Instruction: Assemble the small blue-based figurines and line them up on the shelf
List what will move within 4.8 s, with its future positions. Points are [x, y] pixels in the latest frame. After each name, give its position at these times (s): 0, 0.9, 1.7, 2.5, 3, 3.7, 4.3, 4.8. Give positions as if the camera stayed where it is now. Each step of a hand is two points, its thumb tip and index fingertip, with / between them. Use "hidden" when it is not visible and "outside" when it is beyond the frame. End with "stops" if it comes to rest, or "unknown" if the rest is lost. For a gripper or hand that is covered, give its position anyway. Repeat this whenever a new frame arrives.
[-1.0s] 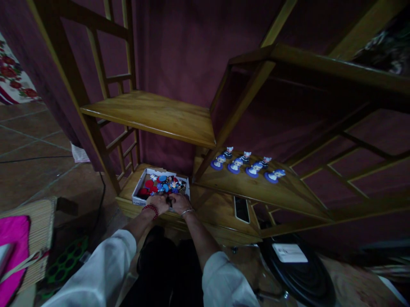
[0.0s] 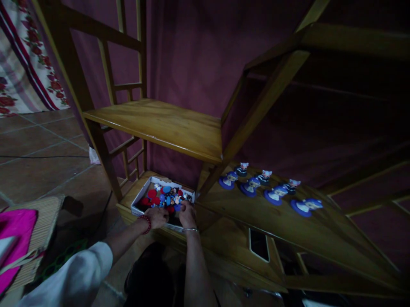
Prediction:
left hand: [167, 217]/[167, 223] [169, 213]/[174, 203] [169, 216]/[175, 205] [170, 213]/[173, 211] [163, 203]/[166, 200] [169, 203]/[168, 201] [167, 203]/[168, 200] [169, 204]/[173, 198]
right hand: [184, 207]/[181, 202] [181, 206]/[179, 199] [180, 203]/[181, 194] [180, 203]/[176, 201] [179, 204]/[176, 202] [179, 205]/[176, 201] [178, 207]/[176, 202] [179, 203]/[175, 197]

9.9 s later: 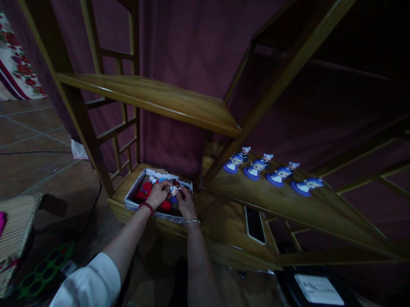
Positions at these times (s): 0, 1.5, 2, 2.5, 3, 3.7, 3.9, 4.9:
left hand: [170, 187]/[174, 187] [173, 191]/[175, 190] [167, 187]/[170, 186] [171, 188]/[173, 185] [169, 191]/[170, 184] [166, 186]/[166, 184] [163, 184]/[161, 180] [161, 185]/[159, 178]

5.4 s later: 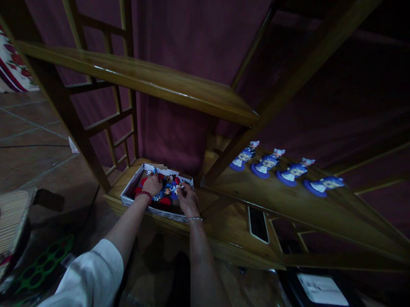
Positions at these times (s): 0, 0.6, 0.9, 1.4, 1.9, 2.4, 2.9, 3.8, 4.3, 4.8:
small white and dark character figurine: [178, 187] [179, 187] [179, 187] [180, 185] [182, 182] [183, 181] [182, 180] stops
round light-blue figurine base: [161, 176] [161, 176] [161, 176] [163, 178] [168, 186] [173, 189] [176, 189] stops
right hand: [179, 186]/[178, 184] [179, 187]/[178, 184] [178, 187]/[178, 183] [179, 185]/[179, 181] [182, 182]/[182, 179] [183, 181]/[183, 178] [184, 180]/[183, 180] [183, 180]/[183, 179] [183, 180]/[184, 179] [182, 180]/[185, 175]

